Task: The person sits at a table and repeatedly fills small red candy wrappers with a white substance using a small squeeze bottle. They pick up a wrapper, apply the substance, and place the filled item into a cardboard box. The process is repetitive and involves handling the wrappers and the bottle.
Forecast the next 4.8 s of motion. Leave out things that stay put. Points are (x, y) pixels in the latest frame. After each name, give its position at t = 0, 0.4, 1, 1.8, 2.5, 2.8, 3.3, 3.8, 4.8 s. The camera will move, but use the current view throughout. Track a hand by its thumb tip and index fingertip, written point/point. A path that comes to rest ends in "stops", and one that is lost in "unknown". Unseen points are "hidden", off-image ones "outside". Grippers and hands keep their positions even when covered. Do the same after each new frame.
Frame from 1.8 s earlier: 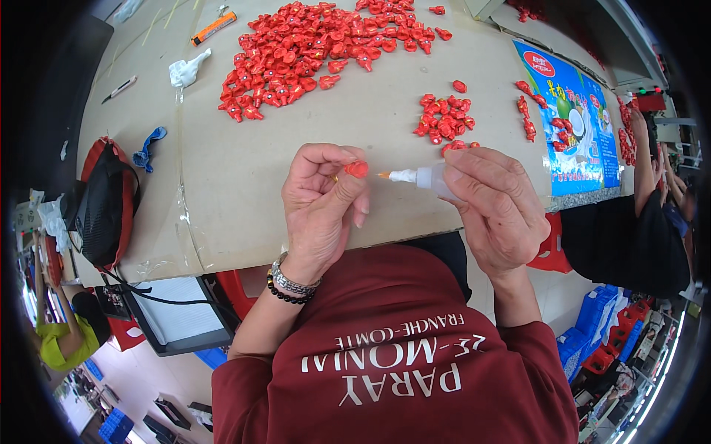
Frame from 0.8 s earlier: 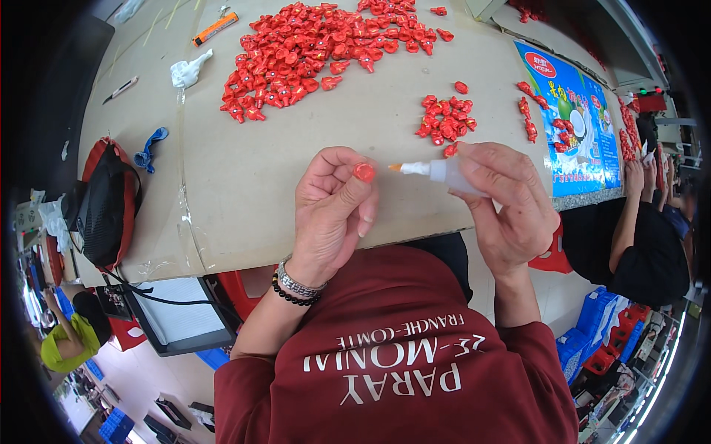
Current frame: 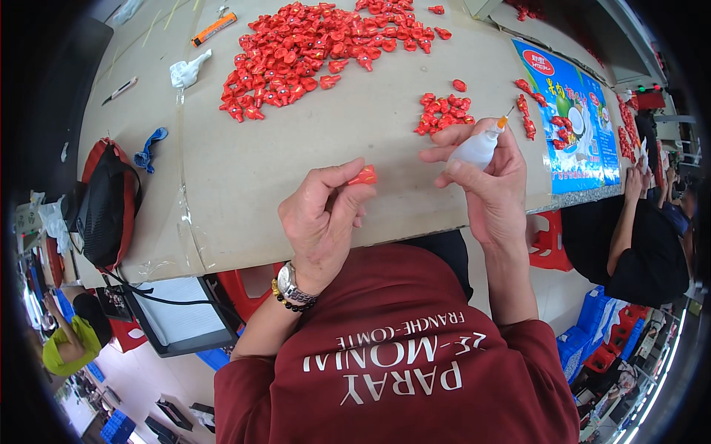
small white squeeze bottle with orange nozzle: (475, 150) (472, 105) (188, 71) (287, 161) (240, 59) (481, 71) (438, 137) (460, 135) (454, 158)
crumpled white tissue: (188, 71) (188, 71) (194, 76) (272, 170) (192, 126) stops
red tapered plastic piece: (364, 175) (341, 168) (269, 189) (267, 192) (265, 194) (287, 178) (336, 171) (357, 169) (365, 169)
red rounded plastic piece: hidden hidden hidden hidden hidden hidden hidden (417, 133) (404, 162)
left hand: (361, 183)/(356, 163) (336, 180)/(334, 162) (268, 200)/(264, 183) (265, 198)/(259, 190) (266, 201)/(258, 187) (280, 182)/(287, 166) (319, 174)/(339, 166) (342, 173)/(356, 163) (351, 172)/(364, 164)
right hand: (451, 159)/(469, 130) (415, 110)/(431, 94) (197, 73)/(183, 67) (258, 178)/(252, 161) (194, 113)/(185, 88) (428, 74)/(425, 69) (443, 128)/(436, 124) (427, 134)/(423, 123) (411, 157)/(409, 146)

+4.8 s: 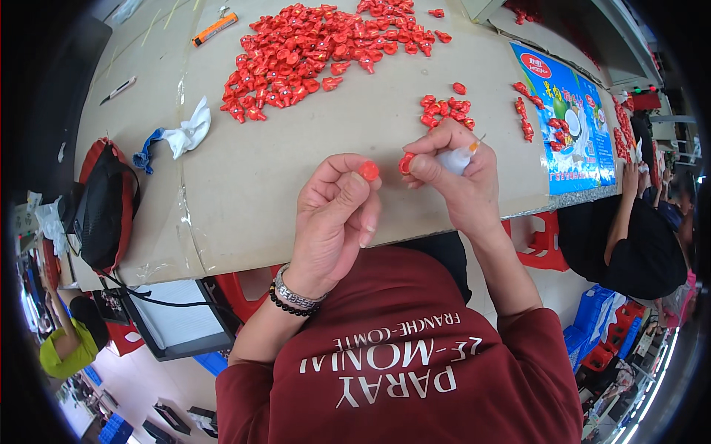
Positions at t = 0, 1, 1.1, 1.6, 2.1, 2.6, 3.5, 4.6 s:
small white squeeze bottle with orange nozzle: (455, 160) (451, 164) (448, 173) (439, 182) (416, 191) (378, 187) (377, 192) (381, 192)
red tapered plastic piece: (369, 171) (370, 174) (370, 175) (370, 179) (359, 191) (328, 189) (325, 193) (331, 192)
red rounded plastic piece: (407, 164) (393, 163) (390, 169) (381, 177) (371, 189) (348, 187) stops
left hand: (355, 174)/(367, 166) (363, 182)/(366, 169) (364, 184)/(364, 172) (367, 188)/(366, 179) (355, 196)/(356, 190) (330, 191)/(327, 196) (328, 198)/(325, 192) (334, 191)/(327, 197)
right hand: (414, 159)/(412, 148) (401, 162)/(413, 161) (398, 170)/(408, 169) (388, 184)/(395, 182) (374, 196)/(382, 194) (352, 198)/(366, 192) stops

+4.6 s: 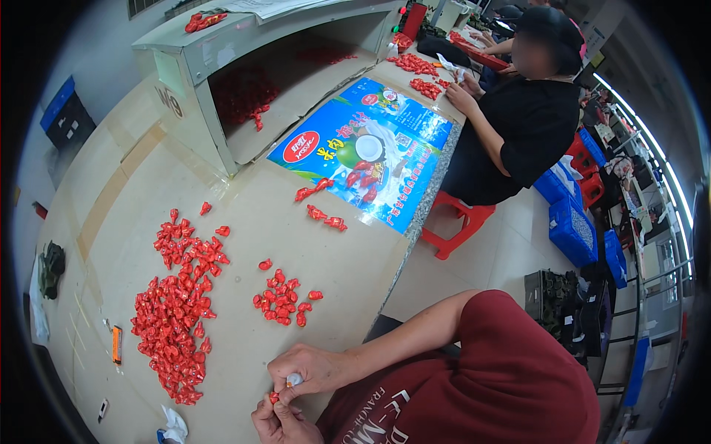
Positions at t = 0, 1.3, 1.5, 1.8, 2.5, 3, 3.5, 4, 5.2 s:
small white squeeze bottle with orange nozzle: (293, 380) (296, 380) (298, 377) (305, 369) (304, 365) (309, 362) (306, 362) (313, 338) (347, 246)
red tapered plastic piece: (273, 398) (275, 398) (275, 395) (277, 392) (272, 394) (279, 393) (277, 394) (274, 372) hidden
red rounded plastic piece: (276, 395) (277, 395) (274, 391) (277, 391) (278, 388) (284, 386) (283, 386) (280, 362) hidden
left hand: (273, 398)/(275, 402) (276, 397)/(275, 399) (278, 398)/(274, 397) (286, 393)/(276, 390) (278, 393)/(265, 388) (286, 392)/(276, 388) (282, 395)/(275, 387) (287, 395)/(251, 390) (223, 307)/(202, 327)
right hand: (284, 404)/(288, 387) (285, 401)/(287, 388) (286, 398)/(285, 387) (290, 394)/(289, 385) (289, 389)/(280, 377) (291, 387)/(285, 377) (288, 387)/(284, 376) (289, 354)/(285, 350) (322, 258)/(317, 245)

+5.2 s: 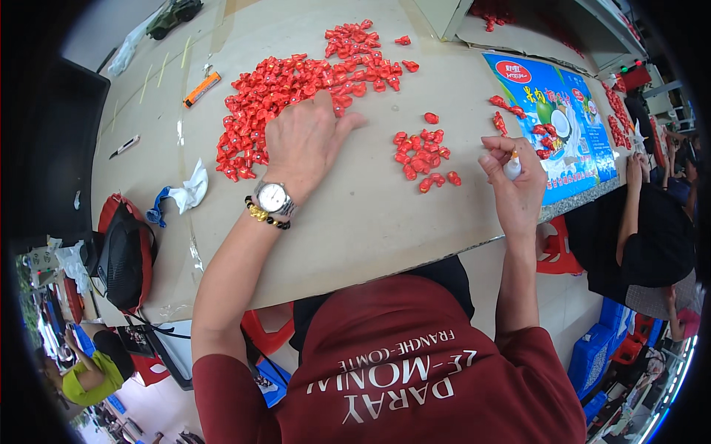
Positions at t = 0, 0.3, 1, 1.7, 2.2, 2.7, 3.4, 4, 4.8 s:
small white squeeze bottle with orange nozzle: (512, 168) (510, 176) (426, 206) (399, 211) stops
left hand: (356, 120)/(319, 120) (355, 115)/(330, 114) (344, 219)/(336, 200) (348, 221)/(337, 203) (349, 221)/(338, 202) (346, 220)/(334, 200) (348, 221)/(333, 203) (348, 220)/(330, 207) (315, 215)/(344, 208)
right hand: (484, 158)/(490, 144) (482, 173)/(488, 147) (424, 221)/(438, 196) (410, 219)/(408, 207) (417, 217)/(409, 205) (410, 225)/(415, 212) (404, 227)/(408, 213) (410, 222)/(409, 209) (406, 227)/(413, 211)

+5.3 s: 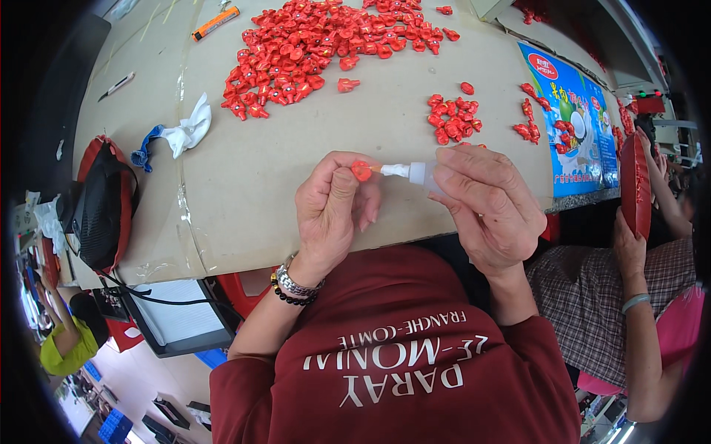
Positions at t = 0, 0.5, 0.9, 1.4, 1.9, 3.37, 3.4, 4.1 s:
small white squeeze bottle with orange nozzle: (428, 174) (431, 174) (508, 142) (498, 160) (499, 163) (444, 204) (440, 206) (409, 205)
red tapered plastic piece: (361, 171) (363, 169) (358, 168) (357, 170) (380, 178) (392, 185) (391, 185) (370, 185)
red rounded plastic piece: hidden hidden (456, 152) (456, 152) (454, 154) (401, 187) (400, 187) (381, 190)
left hand: (343, 165)/(372, 165) (347, 169)/(370, 167) (342, 167)/(367, 163) (347, 173)/(363, 160) (369, 178)/(384, 169) (386, 186)/(390, 187) (385, 187)/(389, 187) (364, 184)/(366, 185)
right hand: (435, 189)/(448, 172) (439, 187)/(452, 171) (488, 156)/(511, 119) (476, 157)/(475, 143) (457, 162)/(460, 150) (417, 191)/(423, 184) (416, 192)/(421, 186) (390, 195)/(401, 191)

